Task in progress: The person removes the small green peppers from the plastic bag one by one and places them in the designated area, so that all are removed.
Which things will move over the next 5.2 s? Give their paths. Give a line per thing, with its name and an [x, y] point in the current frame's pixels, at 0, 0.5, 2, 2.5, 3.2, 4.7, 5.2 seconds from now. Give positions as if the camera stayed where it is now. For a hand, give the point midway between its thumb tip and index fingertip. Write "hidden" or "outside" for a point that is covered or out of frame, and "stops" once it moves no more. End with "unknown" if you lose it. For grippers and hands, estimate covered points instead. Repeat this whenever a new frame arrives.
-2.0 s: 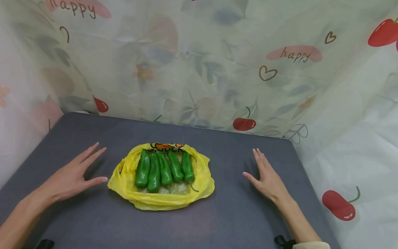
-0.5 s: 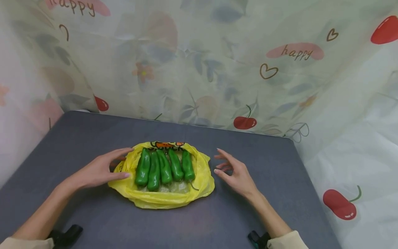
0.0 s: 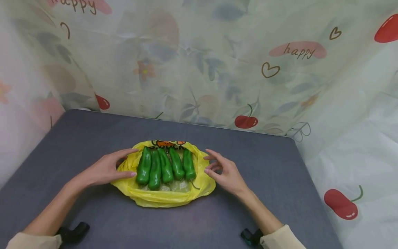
small green pepper: [189, 165] [189, 165] [188, 163] [188, 161] [195, 156] [225, 144] [227, 143]
right hand: [205, 159] [195, 161] [187, 163] [188, 161] [198, 155] [223, 143] [224, 142]

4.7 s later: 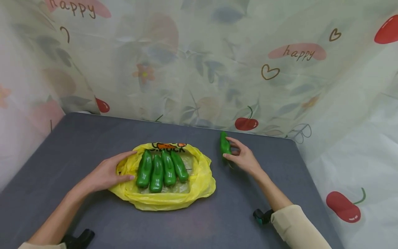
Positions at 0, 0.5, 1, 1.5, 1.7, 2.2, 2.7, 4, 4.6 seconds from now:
right hand: [223, 145] [225, 144] [227, 143] [231, 143] [232, 144] [236, 147] [233, 149] [206, 154] [193, 160]

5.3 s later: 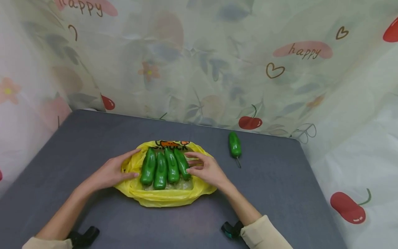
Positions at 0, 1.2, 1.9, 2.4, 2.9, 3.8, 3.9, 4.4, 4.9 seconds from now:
small curved green pepper: [182, 163] [182, 163] [186, 160] [191, 158] [195, 157] [220, 153] [223, 153] [237, 149] [244, 145]
right hand: [187, 161] [181, 164] [188, 159] [191, 158] [198, 157] [221, 152] [224, 152] [237, 149] [244, 144]

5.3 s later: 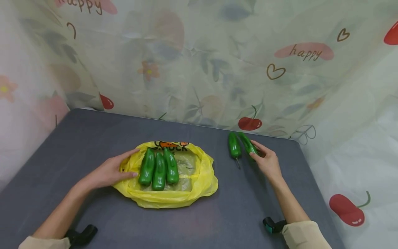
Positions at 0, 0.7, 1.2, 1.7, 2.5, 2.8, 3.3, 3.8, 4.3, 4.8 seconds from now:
right hand: [248, 145] [251, 144] [249, 145] [249, 145] [249, 143] [246, 144] [233, 145] [218, 150] [202, 156] [190, 160]

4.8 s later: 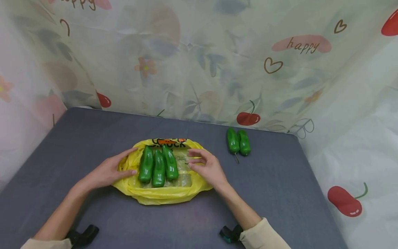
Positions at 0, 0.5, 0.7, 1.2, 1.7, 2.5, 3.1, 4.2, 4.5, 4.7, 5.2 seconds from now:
small green pepper: [171, 163] [171, 163] [171, 163] [170, 163] [170, 163] [172, 159] [186, 148] [226, 145] [235, 144] [241, 144] [250, 141]
right hand: [189, 157] [179, 157] [177, 158] [169, 162] [167, 164] [171, 161] [186, 150] [224, 146] [232, 145] [237, 145] [248, 142]

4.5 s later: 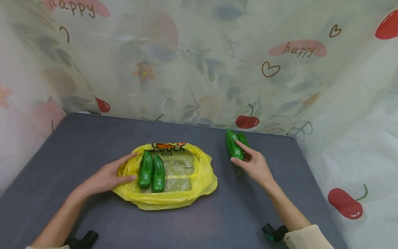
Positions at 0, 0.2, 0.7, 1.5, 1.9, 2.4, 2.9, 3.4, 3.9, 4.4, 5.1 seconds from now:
small green pepper: [234, 147] [240, 147] [249, 144] [255, 143] stops
right hand: [232, 149] [237, 148] [247, 144] [253, 144] [252, 145] [251, 146] [255, 144] [252, 143] [236, 145] [219, 145] [195, 152]

